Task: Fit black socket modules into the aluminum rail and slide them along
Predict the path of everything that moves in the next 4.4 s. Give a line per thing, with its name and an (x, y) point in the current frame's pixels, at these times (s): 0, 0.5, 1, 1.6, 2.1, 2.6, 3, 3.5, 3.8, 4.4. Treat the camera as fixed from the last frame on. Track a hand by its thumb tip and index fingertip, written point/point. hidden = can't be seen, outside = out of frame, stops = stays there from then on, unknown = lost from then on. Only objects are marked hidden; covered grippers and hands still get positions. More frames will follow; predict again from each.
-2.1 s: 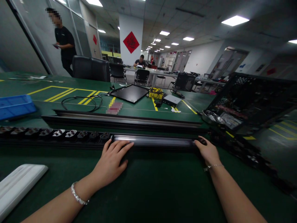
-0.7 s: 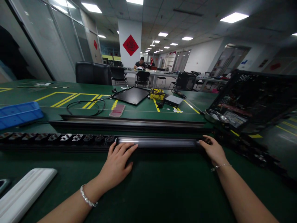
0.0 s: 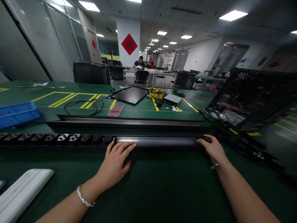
black socket module: (207, 139) (208, 139) (208, 139) (209, 139) (210, 139) (210, 140) (213, 140) (226, 143) (242, 150) hidden
right hand: (198, 139)/(203, 136) (199, 138)/(203, 136) (199, 138)/(204, 136) (200, 138)/(205, 137) (201, 138)/(205, 137) (202, 138)/(205, 136) (205, 139)/(209, 137) (216, 141)/(223, 140) (229, 149)/(238, 147) (172, 144)/(175, 129)

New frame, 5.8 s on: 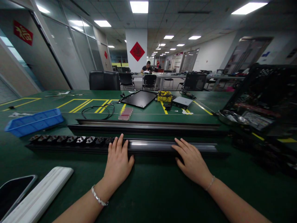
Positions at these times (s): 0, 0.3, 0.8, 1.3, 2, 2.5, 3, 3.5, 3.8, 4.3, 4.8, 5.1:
black socket module: (119, 141) (121, 141) (121, 142) (123, 142) (123, 142) (124, 141) stops

